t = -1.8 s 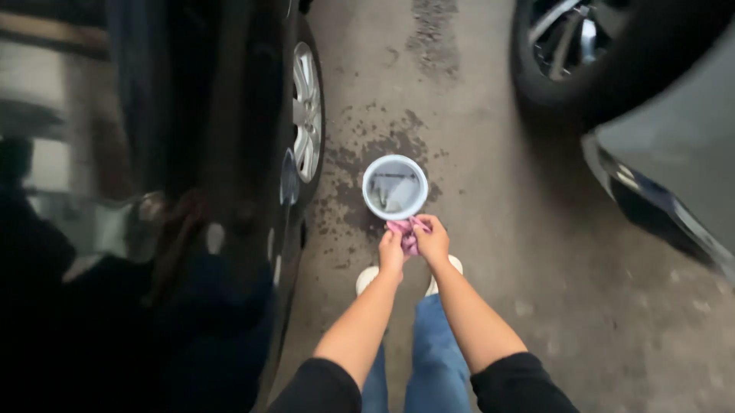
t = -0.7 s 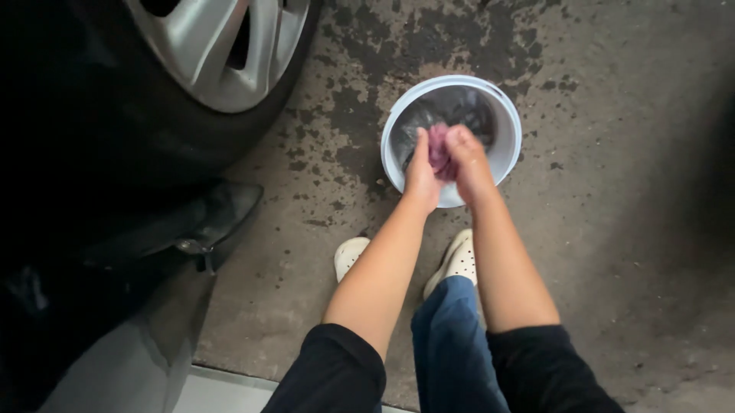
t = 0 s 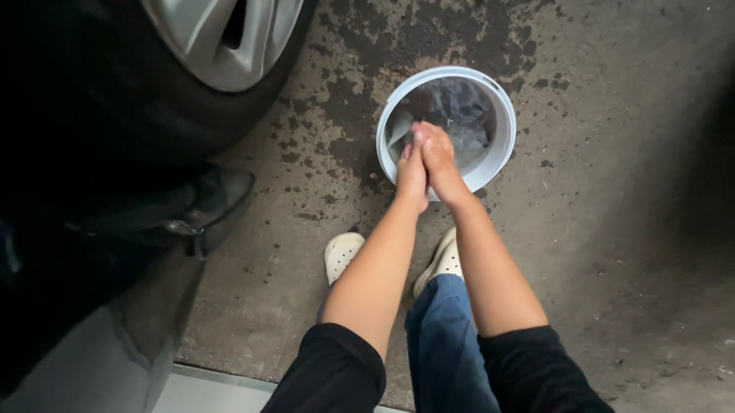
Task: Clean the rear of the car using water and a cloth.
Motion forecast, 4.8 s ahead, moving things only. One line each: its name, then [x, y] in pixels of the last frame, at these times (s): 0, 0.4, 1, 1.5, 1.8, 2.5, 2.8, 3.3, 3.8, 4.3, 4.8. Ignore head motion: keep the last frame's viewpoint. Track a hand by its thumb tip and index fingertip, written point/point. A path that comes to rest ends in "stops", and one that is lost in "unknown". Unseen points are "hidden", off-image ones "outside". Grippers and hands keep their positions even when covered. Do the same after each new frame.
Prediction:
pink cloth: [416, 140] [412, 138] [405, 134] [396, 128] [396, 128] hidden hidden hidden hidden hidden hidden
light grey cloth: [459, 140] [457, 140] [452, 140] [458, 191] [477, 221] [511, 185] [478, 195] [529, 232] [521, 239] outside hidden
left hand: [415, 136]/[426, 133] [411, 136]/[414, 140] [416, 130]/[410, 133] [441, 178]/[447, 163] [459, 177]/[474, 180] [478, 169]/[465, 193] [498, 198]/[482, 200] [584, 268]/[571, 261] [562, 239]/[535, 237] outside unknown
right hand: [434, 137]/[426, 125] [424, 158]/[435, 142] [442, 184]/[468, 174] [465, 193]/[486, 157] [493, 212]/[496, 217] [512, 173]/[517, 204] [504, 183]/[500, 188] [528, 189]/[511, 194] [561, 203]/[547, 210] unknown

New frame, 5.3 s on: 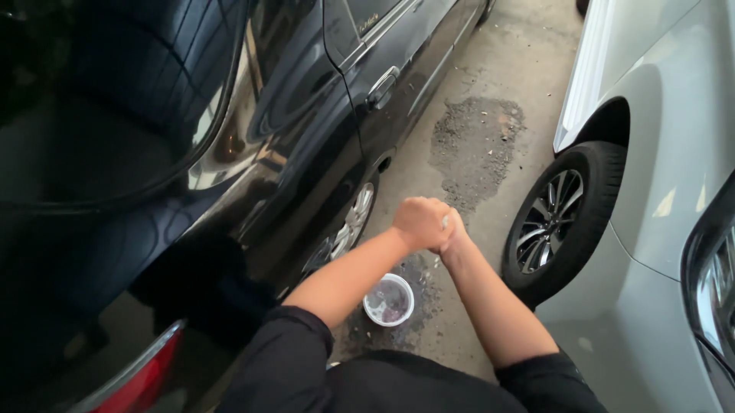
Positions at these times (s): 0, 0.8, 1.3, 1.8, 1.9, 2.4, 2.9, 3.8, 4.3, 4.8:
light grey cloth: [444, 221] [427, 240] [384, 246] [377, 251] [377, 251] [384, 238] [370, 234] [325, 298] [252, 202] [141, 170]
left hand: [452, 219]/[443, 216] [432, 242]/[426, 236] [373, 225]/[386, 240] [354, 231]/[361, 232] [350, 232]/[361, 229] [340, 248]/[347, 243] [352, 229]/[354, 219] [263, 281]/[249, 265] [226, 219]/[241, 214] [45, 113]/[88, 122]
right hand: [435, 212]/[421, 214] [412, 220]/[402, 224] [387, 224]/[383, 224] [394, 237]/[391, 233] [387, 242]/[388, 230] [416, 210]/[403, 210] [368, 231]/[352, 221] [305, 224]/[301, 235] [233, 120]/[242, 111] [179, 159]/[179, 147]

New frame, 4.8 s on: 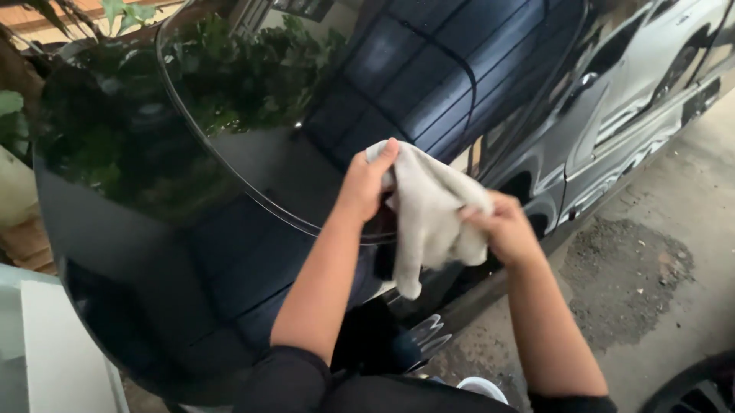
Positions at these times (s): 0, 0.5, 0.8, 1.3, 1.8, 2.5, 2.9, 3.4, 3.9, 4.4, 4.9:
light grey cloth: [431, 215] [521, 47] [503, 50] [400, 182] [534, 48] [456, 172] [515, 8] [365, 54] [393, 92] outside [327, 105]
left hand: [402, 150]/[415, 163] [391, 104]/[399, 116] [372, 110]/[381, 118] [334, 139]/[340, 144] [379, 120]/[379, 124] [451, 131]/[446, 117] [431, 73]/[422, 54] [353, 80]/[343, 70] [328, 81]/[325, 77] [351, 78]/[342, 72] [327, 142]/[318, 139]
right hand: [461, 216]/[457, 203] [523, 8]/outside [469, 29]/[491, 2] [375, 219]/[353, 203] [540, 18]/outside [450, 180]/[438, 159] outside [332, 72]/[336, 50] [375, 77]/[369, 54] outside [302, 137]/[290, 120]

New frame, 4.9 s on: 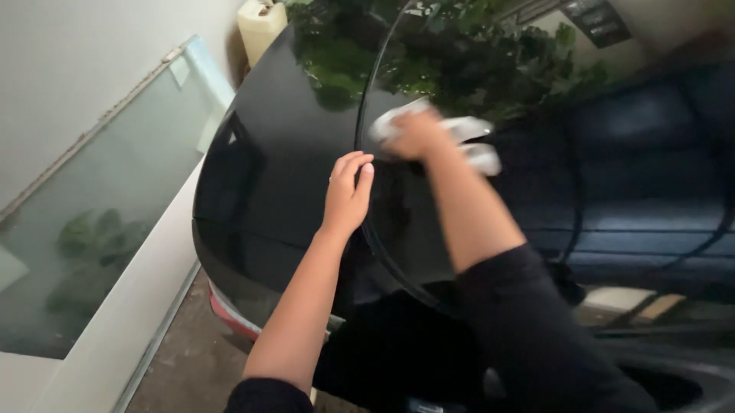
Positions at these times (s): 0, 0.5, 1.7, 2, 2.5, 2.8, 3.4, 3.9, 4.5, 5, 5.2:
light grey cloth: [436, 135] [422, 293] [395, 344] [371, 313] [270, 268] [317, 292] [259, 172] [248, 264] [383, 383] [346, 406] [373, 387]
left hand: [370, 166]/[371, 157] [343, 210]/[351, 201] [279, 281]/[292, 271] [259, 262]/[269, 251] [209, 245]/[216, 230] [207, 242]/[216, 230] [207, 215]/[202, 187] [215, 280]/[220, 249] [307, 384]/[323, 361] [358, 366]/[378, 352] [375, 349]/[379, 335]
right hand: [388, 146]/[396, 126] [400, 253]/[412, 236] [393, 323]/[427, 312] [344, 287]/[363, 271] [236, 293]/[221, 267] [319, 289]/[318, 266] [226, 179]/[232, 161] [209, 301]/[199, 277] [379, 386]/[395, 368] [367, 399]/[391, 375] [412, 412]/[424, 398]

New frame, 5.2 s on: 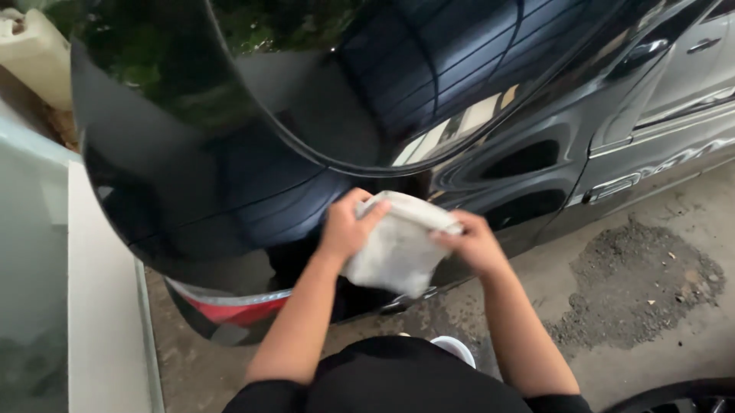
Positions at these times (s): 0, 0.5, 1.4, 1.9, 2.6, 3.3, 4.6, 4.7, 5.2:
light grey cloth: [401, 241] [454, 171] [612, 32] [478, 169] [633, 12] [549, 112] [354, 202] [338, 200] [250, 191]
left hand: [388, 206]/[382, 203] [410, 183]/[403, 163] [466, 143]/[469, 134] [466, 134]/[470, 130] [527, 85]/[532, 68] [452, 144]/[454, 134] [260, 230]/[259, 221] [238, 234]/[238, 225] [184, 238]/[182, 228]
right hand: [435, 238]/[436, 227] [430, 186]/[437, 151] [626, 1]/outside [465, 181]/[454, 169] outside [560, 105]/[563, 89] [337, 203]/[341, 172] [317, 200]/[314, 174] [202, 187]/[186, 151]

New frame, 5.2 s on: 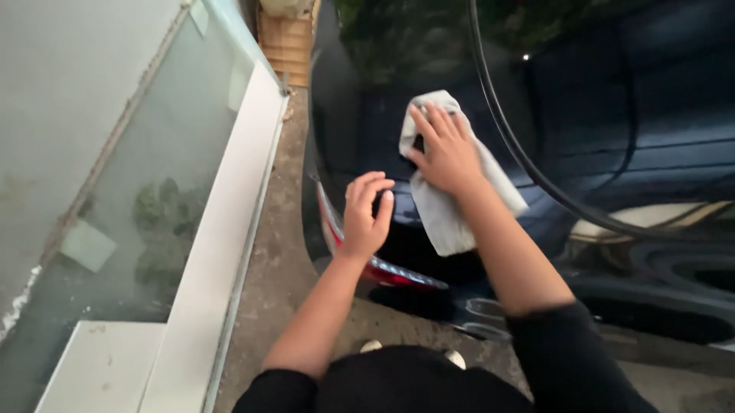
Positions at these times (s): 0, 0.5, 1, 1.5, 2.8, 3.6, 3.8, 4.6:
light grey cloth: [454, 174] [456, 129] [410, 47] [385, 70] [475, 120] [337, 3] [354, 13] outside
left hand: [389, 193]/[390, 183] [422, 148]/[419, 130] [369, 112]/[364, 100] [338, 80]/[338, 66] [419, 48]/[434, 35] outside outside outside
right hand: [413, 150]/[418, 110] [426, 109]/[442, 75] [387, 29]/[391, 5] [348, 78]/[336, 58] [479, 83]/[526, 79] outside outside outside

